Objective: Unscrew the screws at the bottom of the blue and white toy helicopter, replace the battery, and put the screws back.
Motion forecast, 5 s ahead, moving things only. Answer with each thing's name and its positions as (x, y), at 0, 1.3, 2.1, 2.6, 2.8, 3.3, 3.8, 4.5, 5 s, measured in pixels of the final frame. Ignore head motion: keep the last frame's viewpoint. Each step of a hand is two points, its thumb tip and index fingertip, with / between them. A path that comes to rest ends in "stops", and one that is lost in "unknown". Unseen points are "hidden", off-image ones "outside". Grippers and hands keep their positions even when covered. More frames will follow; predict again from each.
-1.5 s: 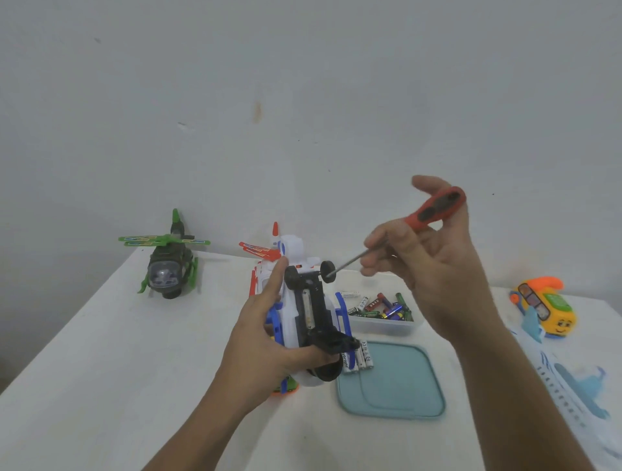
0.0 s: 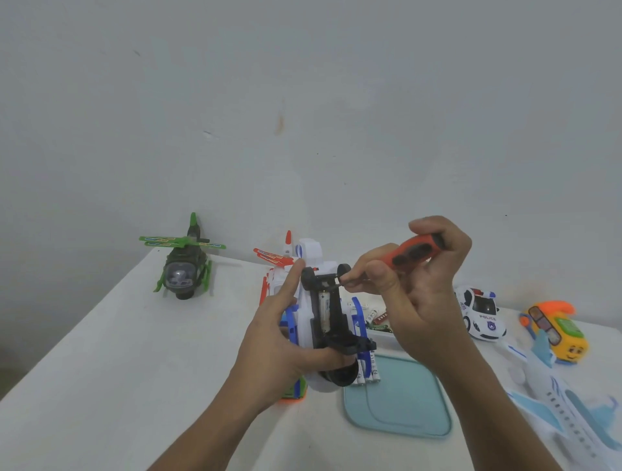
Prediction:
blue and white toy helicopter: (323, 322) (321, 329) (315, 319) (320, 318) (329, 319) (332, 320) (350, 328) (360, 337) (362, 339)
red-handled screwdriver: (392, 260) (374, 319) (403, 362) (443, 364) (456, 379) hidden hidden (476, 407) (476, 407)
white AA battery: (325, 311) (333, 335) (385, 363) (387, 367) stops
white AA battery: hidden hidden hidden hidden hidden hidden hidden (397, 271) (372, 324)
left hand: (350, 370)/(310, 261) (351, 377)/(311, 268) (343, 360)/(302, 261) (349, 354)/(311, 261) (355, 359)/(317, 262) (360, 367)/(330, 269) (370, 368)/(334, 277) (389, 376)/(338, 281) (389, 380)/(348, 281)
right hand: (371, 260)/(404, 228) (333, 331)/(383, 335) (388, 365)/(401, 380) (447, 376)/(442, 372) (462, 391)/(461, 383) (447, 351)/(443, 345) (380, 309)/(381, 308) (405, 262)/(412, 257) (370, 322)/(377, 321)

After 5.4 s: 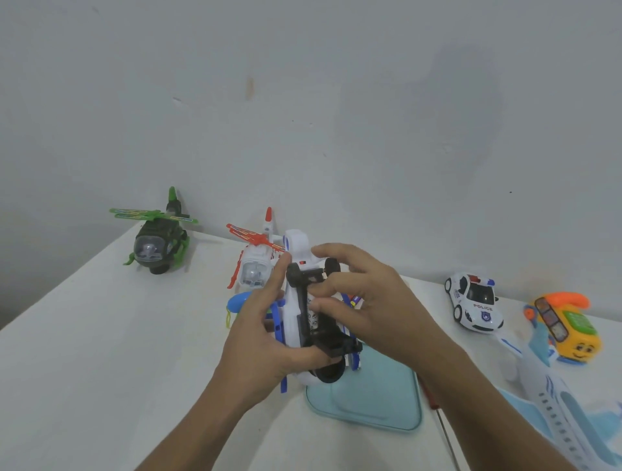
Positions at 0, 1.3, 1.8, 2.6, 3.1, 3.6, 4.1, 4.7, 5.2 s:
blue and white toy helicopter: (306, 317) (310, 310) (308, 306) (277, 293) (281, 303) (258, 301) (235, 292) (234, 283) (248, 272)
white AA battery: (313, 313) (317, 308) (312, 304) (274, 284) (280, 296) hidden hidden hidden hidden
white AA battery: hidden hidden hidden hidden (336, 239) (265, 291) (244, 288) (247, 278) (248, 262)
left hand: (328, 366)/(298, 255) (339, 358)/(301, 245) (336, 346)/(298, 243) (301, 337)/(268, 240) (306, 354)/(269, 247) (287, 350)/(255, 241) (269, 339)/(237, 232) (263, 330)/(241, 225) (269, 306)/(245, 218)
right hand: (313, 299)/(314, 301) (307, 278)/(303, 259) (301, 280)/(294, 266) (337, 288)/(337, 288) (336, 234)/(331, 225) (268, 285)/(274, 272) (255, 264)/(256, 268) (254, 257)/(257, 262) (329, 215)/(338, 219)

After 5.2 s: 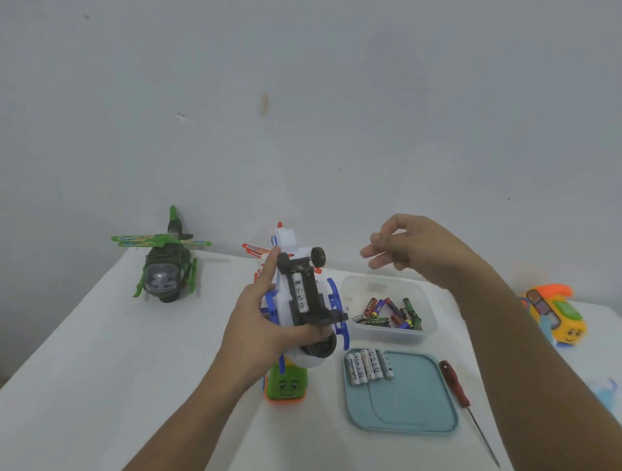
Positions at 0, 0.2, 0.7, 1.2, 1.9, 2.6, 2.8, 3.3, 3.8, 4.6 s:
blue and white toy helicopter: (301, 303) (302, 301) (313, 303) (321, 311) (324, 315) (330, 319) (333, 321) (357, 336) (395, 349) (418, 355)
white AA battery: (300, 292) (300, 293) (310, 295) (320, 304) (331, 311) (336, 311) (339, 312) (350, 319) hidden hidden
blue AA battery: hidden hidden hidden (391, 250) (342, 304) (346, 304) (348, 305) (360, 316) hidden hidden
left hand: (329, 336)/(290, 247) (321, 334)/(285, 250) (344, 346)/(298, 249) (354, 357)/(309, 253) (359, 350)/(302, 254) (366, 354)/(307, 251) (372, 364)/(315, 254) (384, 363)/(339, 274) (411, 350)/(375, 288) (427, 356)/(393, 295)
right hand: (369, 237)/(380, 241) (389, 284)/(386, 287) (383, 300)/(382, 300) (392, 256)/(391, 247) (346, 310)/(352, 309) (336, 318)/(350, 297) (340, 319)/(357, 300) (388, 295)/(381, 309) (428, 308)/(415, 318) (429, 304)/(415, 299)

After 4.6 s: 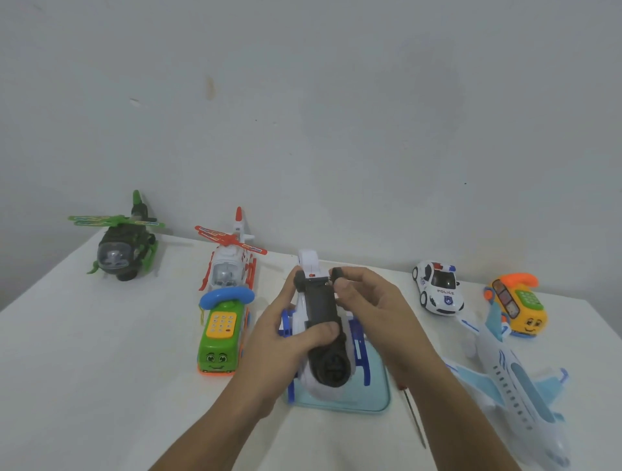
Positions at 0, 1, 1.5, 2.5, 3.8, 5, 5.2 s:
red-handled screwdriver: (404, 390) (408, 330) (364, 266) (365, 268) (359, 255) stops
left hand: (333, 327)/(305, 268) (342, 323)/(307, 263) (331, 321)/(299, 268) (334, 323)/(304, 268) (340, 314)/(307, 261) (343, 312)/(305, 260) (344, 310)/(306, 259)
right hand: (335, 277)/(326, 273) (409, 299)/(401, 285) (386, 254)/(397, 225) (384, 257)/(397, 228) (362, 227)/(383, 228) (377, 220)/(371, 221) (382, 224)/(380, 222)

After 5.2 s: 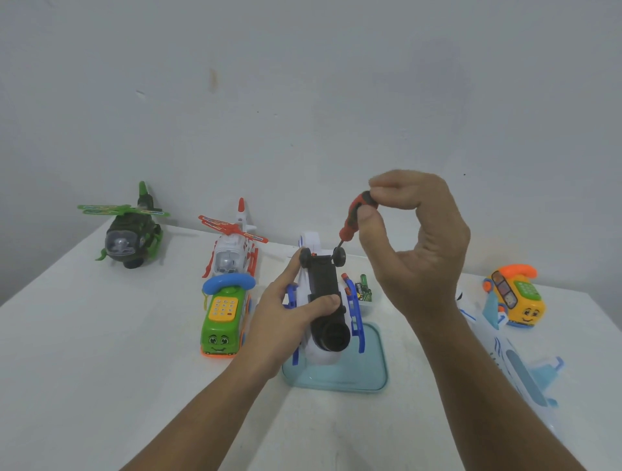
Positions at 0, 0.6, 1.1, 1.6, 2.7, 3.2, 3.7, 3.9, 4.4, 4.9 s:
blue and white toy helicopter: (324, 300) (330, 306) (336, 309) (339, 314) (297, 302) (205, 253) (109, 251) (55, 269) (22, 335) (37, 339)
red-handled screwdriver: (348, 231) (354, 239) (378, 228) (403, 336) (404, 358) stops
left hand: (339, 292)/(303, 243) (340, 302)/(307, 255) (347, 306)/(318, 257) (348, 311)/(319, 265) (267, 261)/(286, 268) unknown
right hand: (372, 204)/(370, 201) (371, 203)/(374, 207) (379, 227)/(409, 188) (406, 327)/(393, 303) (297, 343)/(308, 293) (208, 293)/(226, 254) (95, 298)/(138, 258) (52, 310)/(86, 266) (86, 352)/(47, 340) (89, 343)/(67, 339)

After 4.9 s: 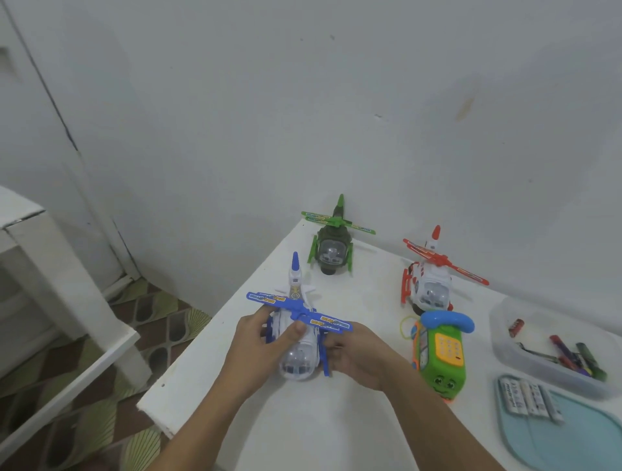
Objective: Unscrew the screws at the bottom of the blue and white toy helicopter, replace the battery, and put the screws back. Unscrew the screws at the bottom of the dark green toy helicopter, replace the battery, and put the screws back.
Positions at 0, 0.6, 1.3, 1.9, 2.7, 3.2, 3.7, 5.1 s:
dark green toy helicopter: (332, 243) (332, 243) (335, 243) (433, 202) outside outside outside (610, 450)
left hand: (304, 320)/(301, 306) (260, 258)/(264, 249) (334, 241)/(329, 245) (423, 215)/(427, 209) (620, 408)/(608, 395) outside outside outside
right hand: (325, 346)/(305, 336) (346, 273)/(346, 270) (344, 244)/(344, 244) (493, 214)/(481, 195) outside outside outside outside

